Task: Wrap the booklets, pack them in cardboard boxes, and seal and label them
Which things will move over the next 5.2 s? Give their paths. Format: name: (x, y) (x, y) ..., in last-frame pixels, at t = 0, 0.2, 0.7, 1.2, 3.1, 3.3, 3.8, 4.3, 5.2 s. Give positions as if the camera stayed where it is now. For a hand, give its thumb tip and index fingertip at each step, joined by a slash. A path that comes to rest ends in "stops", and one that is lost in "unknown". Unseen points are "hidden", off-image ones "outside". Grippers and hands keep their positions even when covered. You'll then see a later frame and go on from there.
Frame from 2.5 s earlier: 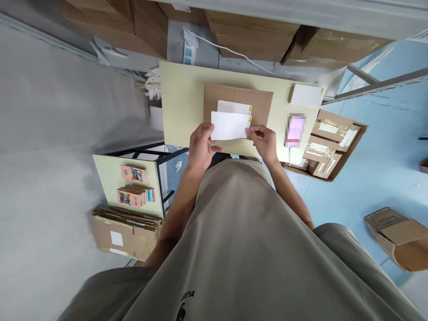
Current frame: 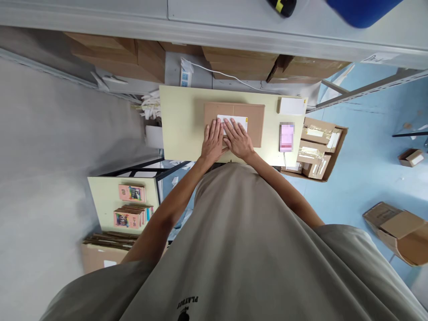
small sealed cardboard box: (233, 125) (233, 125) (235, 120) (250, 147) (314, 181) (311, 182) (313, 170) stops
left hand: (234, 142)/(225, 122) (234, 144)/(222, 122) (222, 142)/(211, 132) (221, 147)/(220, 149) (294, 181)/(294, 180) (292, 179)/(292, 179) (293, 169)/(293, 167) (293, 173)/(290, 164) (297, 173)/(293, 162)
right hand: (226, 138)/(223, 124) (235, 144)/(236, 128) (258, 145)/(256, 136) (274, 138)/(278, 153) (324, 183)/(322, 188) (322, 184)/(319, 187) unknown

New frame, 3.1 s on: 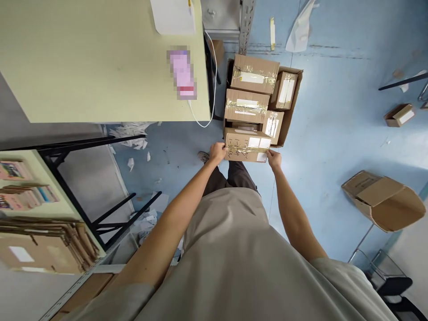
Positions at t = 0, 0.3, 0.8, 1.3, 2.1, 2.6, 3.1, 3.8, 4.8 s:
small sealed cardboard box: (247, 145) (245, 147) (247, 132) (247, 134) (248, 132) (244, 139) stops
left hand: (226, 148)/(228, 148) (223, 146)/(227, 146) (226, 134)/(229, 131) (228, 139)/(227, 128) (233, 138)/(230, 126) (162, 161)/(158, 147) (26, 264)/(4, 259) outside (24, 210)/(28, 209)

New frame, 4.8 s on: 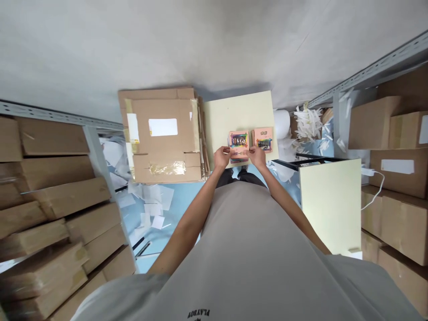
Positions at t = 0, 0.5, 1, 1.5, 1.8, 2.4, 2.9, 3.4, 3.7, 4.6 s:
pink booklet: (239, 143) (239, 141) (293, 171) (340, 204) (366, 212) (387, 231) (392, 235) (387, 241) (391, 246) (398, 242)
left hand: (232, 151)/(230, 150) (230, 144)/(233, 144) (282, 167)/(283, 154) (335, 202)/(321, 196) (364, 214)/(346, 204) (388, 227)/(365, 213) (382, 241)/(374, 231) (388, 237)/(371, 223) (387, 237)/(376, 229) (406, 237)/(374, 224)
right hand: (243, 151)/(246, 152) (251, 147)/(253, 138) (295, 180)/(292, 178) (338, 213)/(329, 208) (367, 224)/(356, 216) (401, 245)/(373, 230) (390, 240)/(367, 225) (398, 254)/(371, 235) (397, 256)/(382, 243) (408, 255)/(380, 242)

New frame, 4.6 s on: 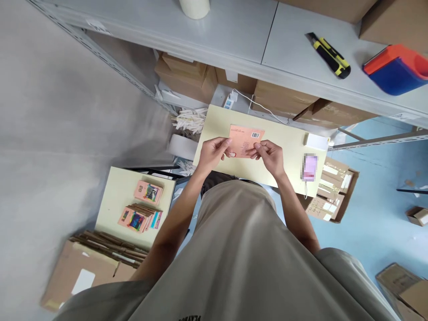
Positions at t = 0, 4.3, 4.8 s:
pink booklet: (245, 142) (222, 127) (222, 127)
white foam wrapping sheet: hidden (166, 132) (47, 100)
left hand: (233, 138)/(231, 147) (158, 140)/(163, 141) (70, 139)/(79, 139)
right hand: (256, 143)/(253, 149) (176, 125)/(177, 123) (71, 86)/(96, 91)

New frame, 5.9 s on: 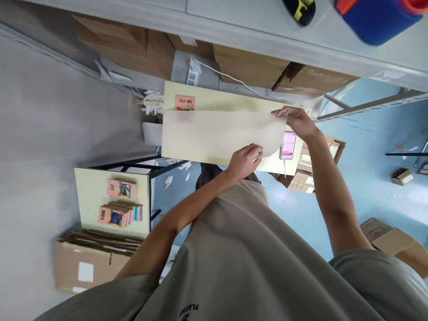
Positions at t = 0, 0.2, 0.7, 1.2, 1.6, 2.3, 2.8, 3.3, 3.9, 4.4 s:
pink booklet: (185, 106) (185, 106) (185, 106) (185, 106) (185, 106) (188, 107) (212, 124) (245, 140) (242, 140) hidden
white foam wrapping sheet: (224, 136) (224, 138) (220, 137) (217, 138) (215, 140) (217, 137) (216, 142) (216, 142) (219, 137) (211, 136)
left hand: (254, 156)/(260, 156) (257, 155)/(261, 155) (224, 145)/(216, 132) (209, 148)/(199, 132) (185, 126)/(187, 123) (185, 102)/(180, 104) (207, 119)/(205, 122) (240, 137)/(237, 137) (236, 136)/(234, 136) unknown
right hand: (276, 112)/(276, 116) (280, 125)/(275, 120) (258, 149)/(259, 140) (251, 148)/(255, 139) (193, 129)/(193, 135) (192, 124)/(194, 132) (223, 125)/(220, 134) (250, 143)/(250, 148) (264, 150)/(264, 153) (238, 149)/(237, 152)

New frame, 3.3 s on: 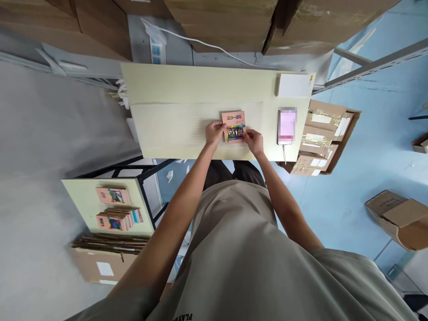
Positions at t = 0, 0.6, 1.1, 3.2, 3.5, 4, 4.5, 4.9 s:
pink booklet: (234, 127) (231, 126) hidden (213, 126) stops
white foam wrapping sheet: (199, 129) (198, 129) (189, 128) (175, 128) (174, 127) (175, 130) (163, 132) (163, 132)
right hand: (240, 130)/(241, 135) (259, 136)/(259, 139) (227, 139)/(226, 142) (211, 108)/(213, 107) (208, 114)/(209, 104) (219, 138)/(216, 133) (231, 81)/(234, 88) outside

